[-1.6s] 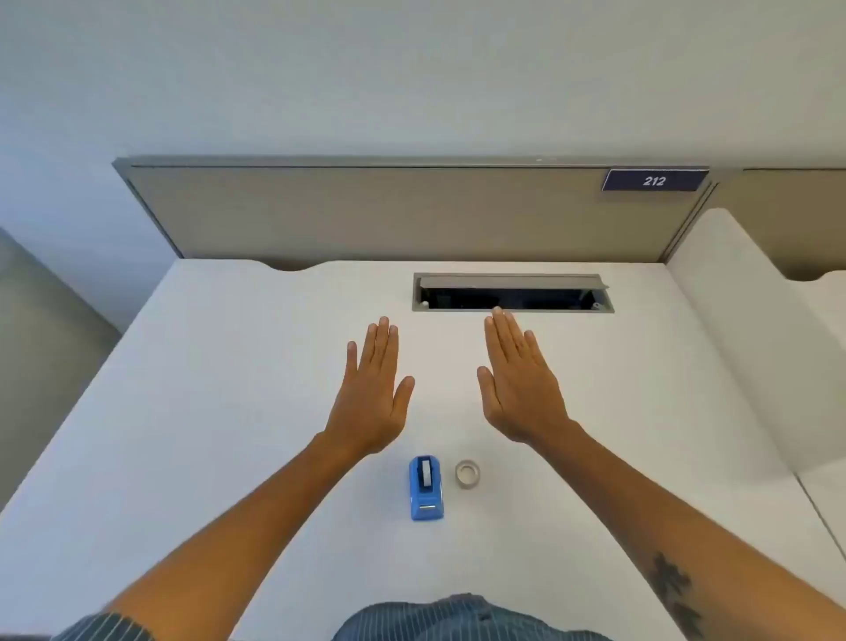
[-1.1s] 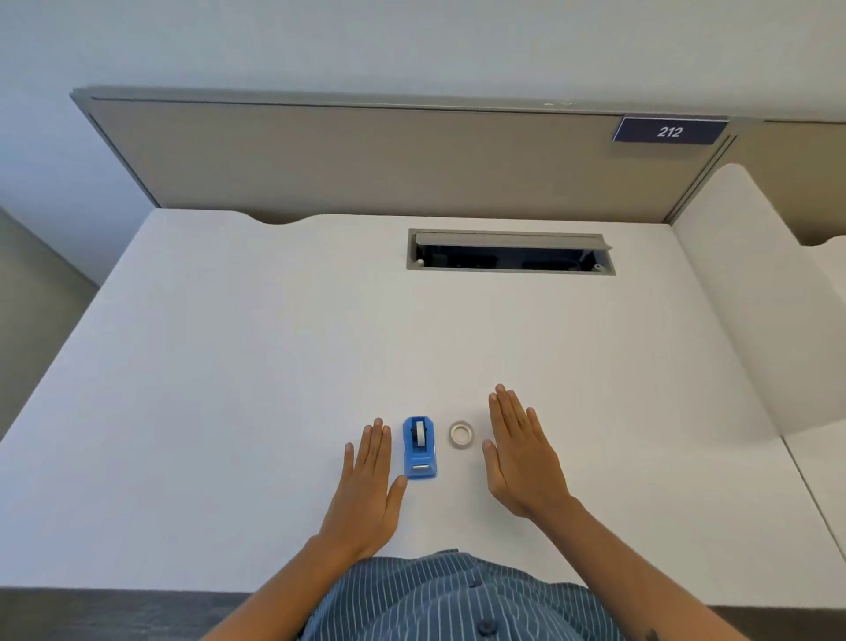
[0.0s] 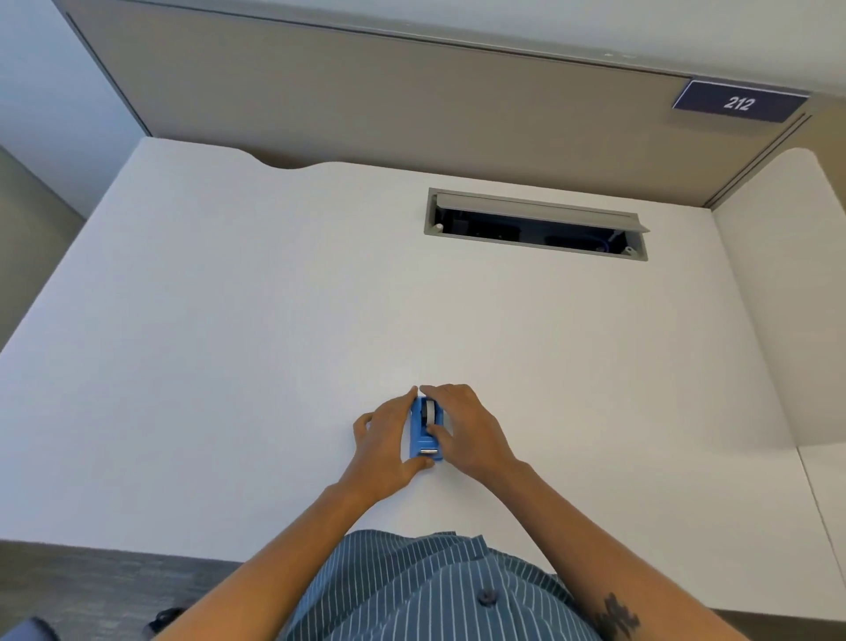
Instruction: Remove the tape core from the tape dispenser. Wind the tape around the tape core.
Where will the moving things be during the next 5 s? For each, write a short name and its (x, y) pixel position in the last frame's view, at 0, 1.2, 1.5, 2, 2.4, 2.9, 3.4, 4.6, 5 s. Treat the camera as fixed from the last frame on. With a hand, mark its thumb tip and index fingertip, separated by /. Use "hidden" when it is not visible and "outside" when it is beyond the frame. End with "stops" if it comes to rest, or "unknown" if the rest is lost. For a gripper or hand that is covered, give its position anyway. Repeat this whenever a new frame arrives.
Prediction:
black plastic tape core: (427, 414) (436, 401) (438, 407) (448, 411) (449, 409) (450, 405) (476, 398) (538, 409) (535, 408)
thin white tape roll: (431, 412) (439, 402) (438, 407) (439, 406) (439, 406) (440, 402) (445, 386) (471, 377) (476, 383)
left hand: (437, 454)/(411, 391) (411, 414)/(415, 385) (419, 406)/(428, 393) (435, 408)/(438, 400) (435, 405)/(442, 399) (434, 403)/(441, 399) (435, 377)/(439, 374) (474, 383)/(470, 368) (480, 450)/(486, 398)
right hand: (436, 425)/(426, 389) (442, 416)/(437, 387) (437, 417)/(442, 392) (446, 417)/(445, 394) (450, 415)/(446, 394) (455, 411)/(448, 392) (470, 404)/(477, 388) (526, 420)/(535, 408) (524, 417)/(532, 405)

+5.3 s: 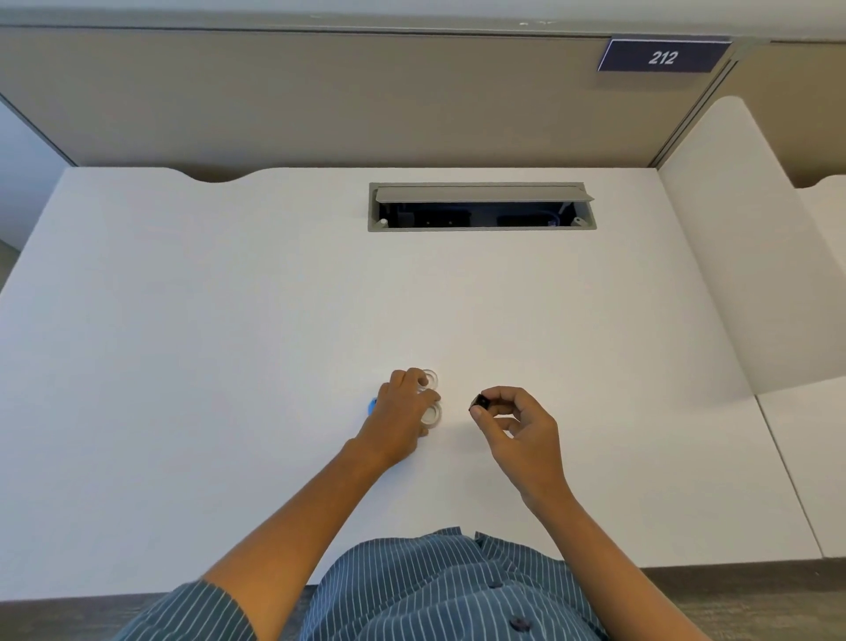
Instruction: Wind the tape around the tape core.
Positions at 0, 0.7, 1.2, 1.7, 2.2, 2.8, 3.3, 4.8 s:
black plastic tape core: (481, 402) (475, 393) (463, 395) (453, 397) (460, 392) (473, 383) hidden (478, 376)
clear tape roll: (430, 414) (444, 407) (440, 408) (442, 405) (455, 399) (472, 386) (480, 393) (497, 385)
left hand: (426, 430)/(439, 391) (450, 414)/(439, 388) (435, 405)/(431, 387) (439, 400)/(434, 384) (449, 394)/(445, 377) (470, 386)/(458, 366) (468, 378)/(471, 385) (492, 380)/(477, 354)
right hand: (475, 411)/(483, 397) (474, 404)/(476, 380) (464, 407)/(463, 384) (457, 408)/(458, 379) (462, 404)/(457, 380) (477, 392)/(471, 372) (485, 386)/(480, 375) (508, 349)/(499, 368)

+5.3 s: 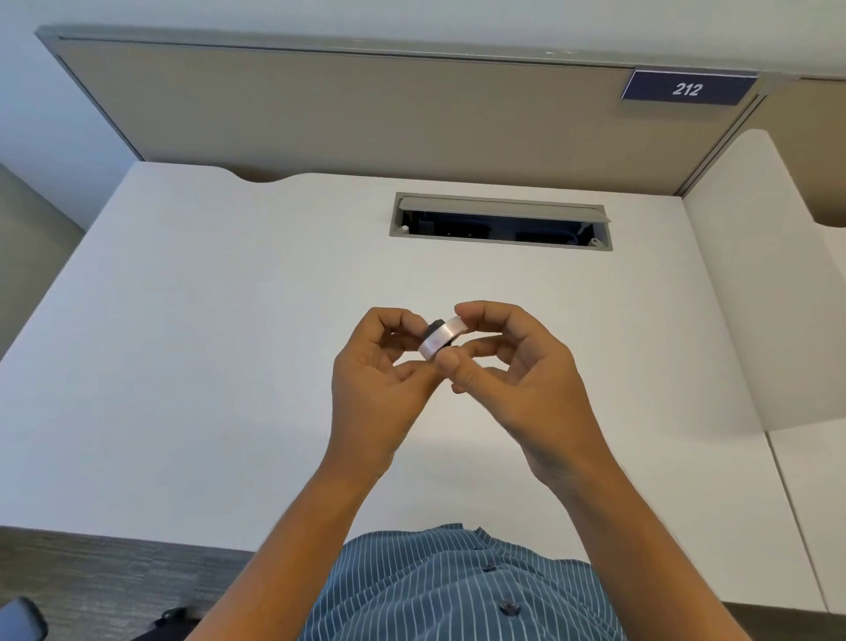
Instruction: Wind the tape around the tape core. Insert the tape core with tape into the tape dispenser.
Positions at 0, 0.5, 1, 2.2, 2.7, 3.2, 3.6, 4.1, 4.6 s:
black plastic tape core: (438, 333) (443, 331) (439, 339) (394, 393) (384, 399) (385, 402) stops
clear tape roll: (443, 337) (451, 335) (448, 342) (399, 394) (390, 398) (390, 400) stops
left hand: (453, 349)/(424, 329) (453, 358)/(425, 326) (437, 364)/(421, 339) (382, 440)/(357, 384) (387, 444)/(364, 390) (387, 442)/(365, 390) (386, 443)/(365, 390) (388, 438)/(370, 386) (384, 429)/(378, 385)
right hand: (444, 354)/(462, 315) (433, 362)/(456, 306) (435, 371)/(445, 313) (395, 409)/(391, 375) (384, 416)/(377, 385) (387, 416)/(378, 386) (384, 418)/(377, 392) (381, 419)/(373, 391) (385, 409)/(379, 393)

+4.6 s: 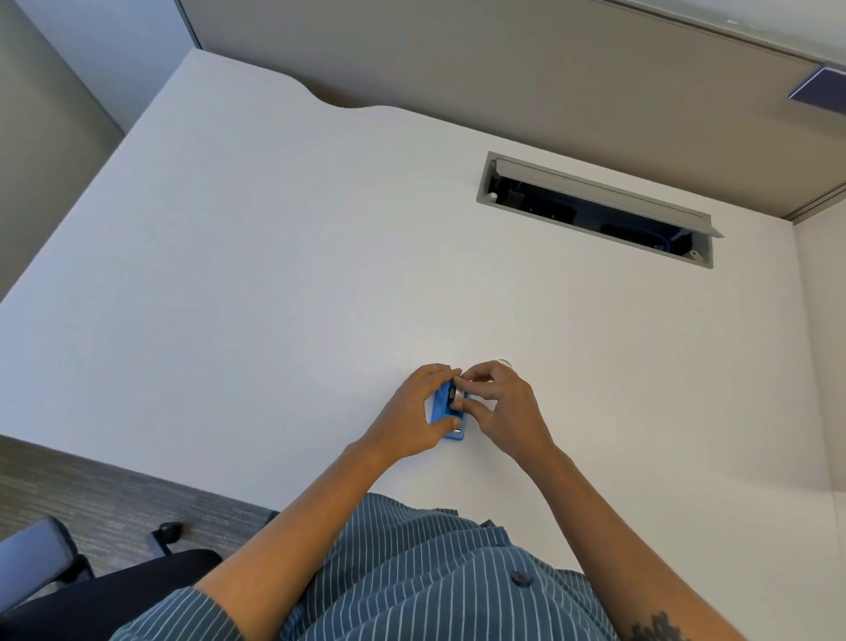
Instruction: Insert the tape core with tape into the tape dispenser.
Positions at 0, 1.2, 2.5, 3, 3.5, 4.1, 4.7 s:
left hand: (459, 421)/(455, 372) (458, 407)/(457, 376) (443, 437)/(451, 371) stops
right hand: (461, 400)/(457, 381) (470, 398)/(461, 388) (474, 416)/(469, 417) (476, 430)/(468, 429) (475, 441)/(468, 442) (471, 453)/(465, 453) (466, 458)/(460, 455)

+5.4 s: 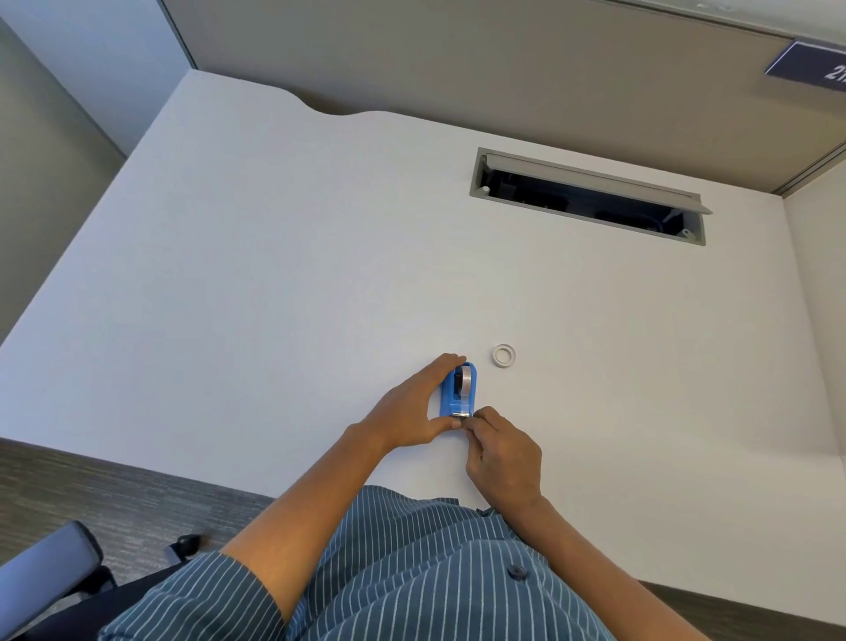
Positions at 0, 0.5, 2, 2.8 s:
right hand: (473, 433)/(467, 426) (476, 438)/(466, 425) (465, 422)/(477, 434) (458, 415)/(480, 434)

